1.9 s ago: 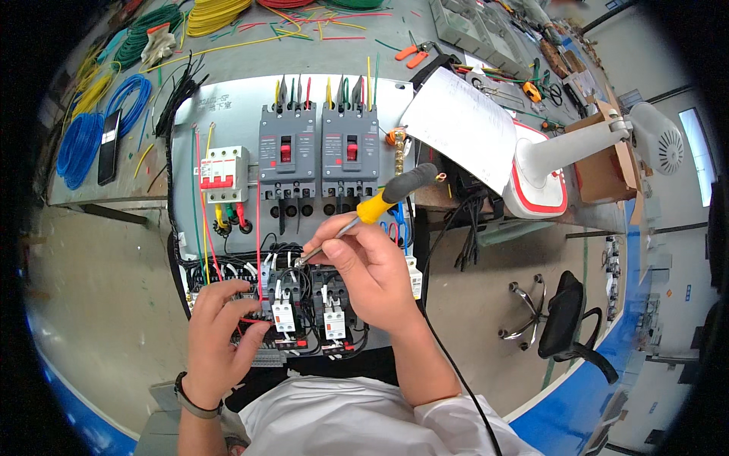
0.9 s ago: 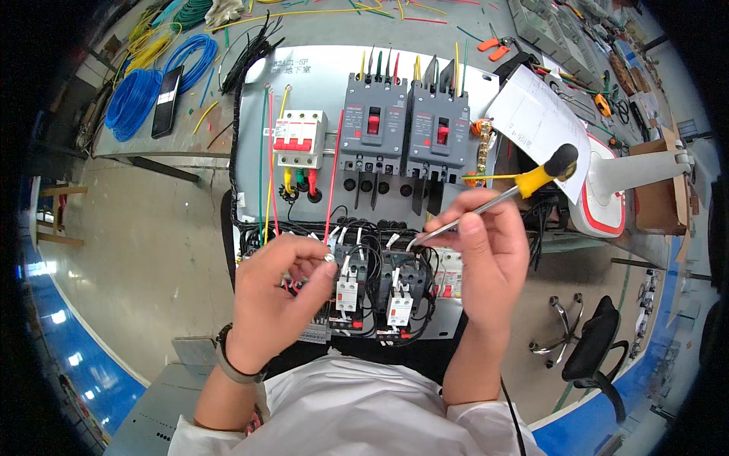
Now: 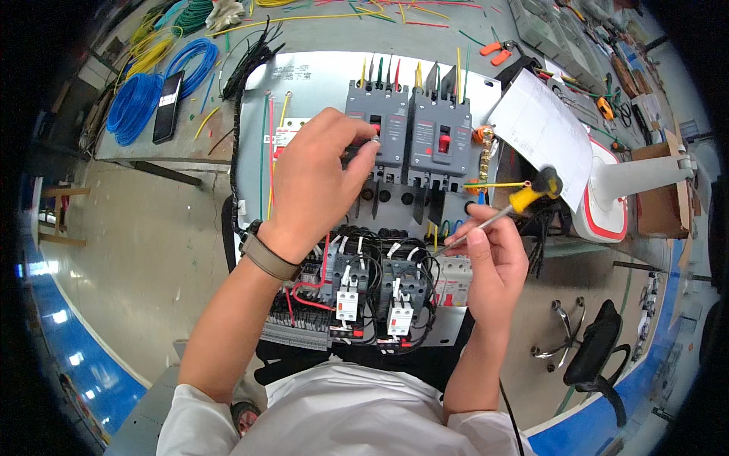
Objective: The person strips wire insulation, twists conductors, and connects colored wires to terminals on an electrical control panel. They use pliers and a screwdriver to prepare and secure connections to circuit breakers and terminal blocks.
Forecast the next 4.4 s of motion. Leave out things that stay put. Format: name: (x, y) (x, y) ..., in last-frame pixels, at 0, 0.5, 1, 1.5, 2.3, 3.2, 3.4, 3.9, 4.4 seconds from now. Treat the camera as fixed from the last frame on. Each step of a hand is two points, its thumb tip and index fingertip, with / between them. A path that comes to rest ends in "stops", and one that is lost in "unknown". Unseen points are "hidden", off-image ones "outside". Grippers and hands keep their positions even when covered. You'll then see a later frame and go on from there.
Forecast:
yellow and black screwdriver: (510, 207) (477, 187) (392, 243) stops
bunch of red, green and yellow looped wires: (270, 171) (270, 171) (270, 171) (270, 171) (247, 197) (286, 232) (292, 244) (322, 299) (324, 324)
bent yellow looped wire: (492, 185) (492, 185) (492, 185) (507, 182) (499, 187) (470, 182) (398, 202) (383, 139) (294, 279)
left hand: (371, 147)/(369, 134) (362, 156)/(357, 127) (255, 230)/(250, 219) (259, 219)/(250, 208) (247, 174)/(259, 169) (282, 238)/(314, 246) (295, 256)/(319, 261) (324, 319)/(335, 304) (325, 341)/(327, 319)
right hand: (475, 229)/(470, 208) (452, 220)/(449, 204) (492, 209)/(491, 202) (539, 167)/(535, 160) (565, 152)/(546, 140) (520, 192)/(498, 190) (447, 191)/(439, 191) (437, 167)/(419, 139) (514, 239)/(454, 176)

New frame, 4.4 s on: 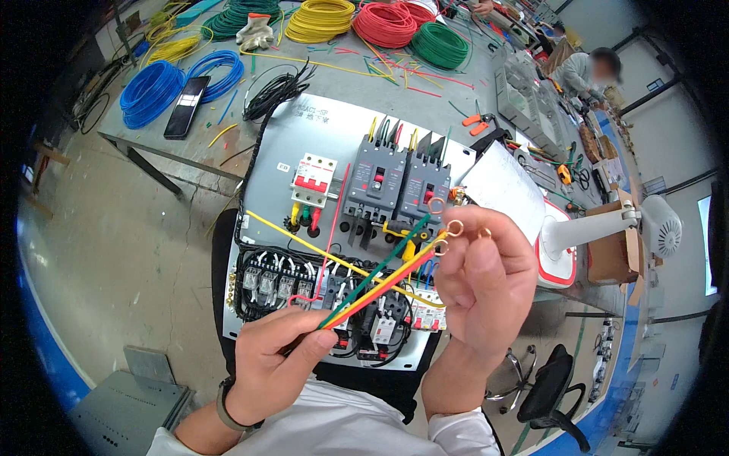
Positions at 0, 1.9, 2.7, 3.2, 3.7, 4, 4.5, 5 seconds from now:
bunch of red, green and yellow looped wires: (338, 317) (343, 337) (345, 341) (351, 336) (354, 332) (344, 321) (331, 314) (336, 317)
bent yellow looped wire: (347, 266) (357, 284) (338, 290) (344, 284) (350, 283) (374, 279) (418, 338) (334, 358)
left hand: (331, 336)/(332, 319) (327, 355)/(333, 328) (339, 358)/(349, 326) (337, 350)/(356, 320) (339, 348)/(357, 316) (331, 338)/(346, 312) (323, 333)/(335, 304) (332, 332)/(337, 307)
right hand: (486, 241)/(451, 213) (445, 294)/(453, 250) (416, 297)/(423, 263) (417, 302)/(425, 255) (414, 297)/(423, 254) (498, 284)/(453, 228) (454, 295)/(442, 259) (411, 295)/(406, 261)

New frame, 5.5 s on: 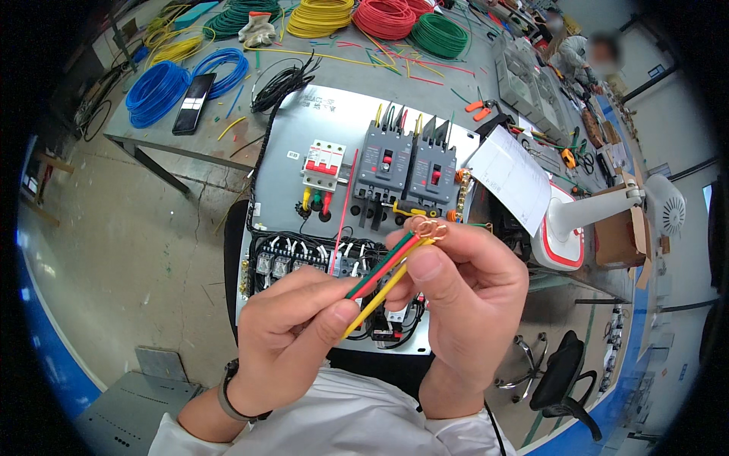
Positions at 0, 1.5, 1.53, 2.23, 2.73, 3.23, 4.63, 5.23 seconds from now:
bunch of red, green and yellow looped wires: (359, 291) (373, 294) (373, 294) (365, 302) (358, 303) (355, 301) (302, 274) (306, 268)
bent yellow looped wire: (364, 315) (267, 334) (267, 335) (235, 364) (212, 367) (214, 358) (431, 225) (458, 211)
left hand: (351, 310)/(360, 285) (355, 310)/(374, 287) (356, 310)/(375, 289) (349, 312)/(369, 308) (342, 316)/(365, 311) (338, 310)/(359, 305) (291, 288)/(312, 280) (296, 282)/(312, 278)
right hand: (421, 253)/(412, 223) (449, 209)/(442, 196) (449, 210)/(441, 196) (433, 216)/(426, 200) (422, 219)/(416, 206) (416, 224)/(411, 209) (495, 238)/(489, 223) (470, 219)/(463, 216)

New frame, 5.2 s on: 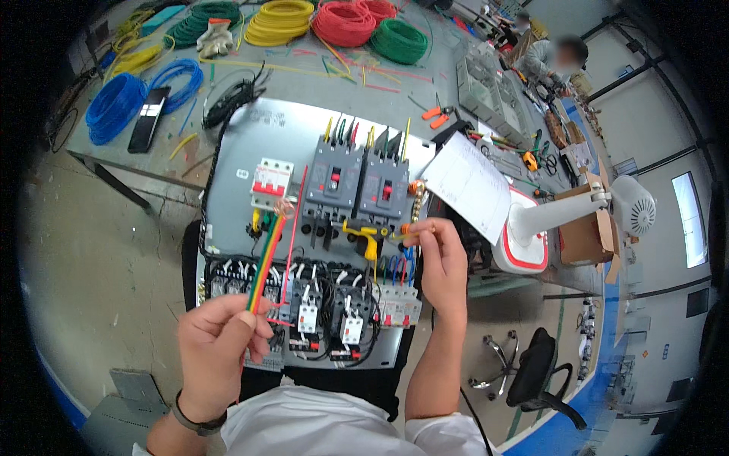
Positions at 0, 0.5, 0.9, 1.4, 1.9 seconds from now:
bunch of red, green and yellow looped wires: (255, 296) (273, 283) (288, 289) (292, 280) (297, 280)
bent yellow looped wire: (403, 236) (421, 250) stops
left hand: (246, 311)/(263, 306) (265, 300)/(281, 294) (275, 304)/(292, 296) (280, 295)/(295, 290) (284, 295)/(301, 298)
right hand: (424, 233)/(416, 229) (449, 242)/(461, 226) (307, 284)/(295, 251) (296, 264)/(292, 251) (302, 260)/(297, 248)

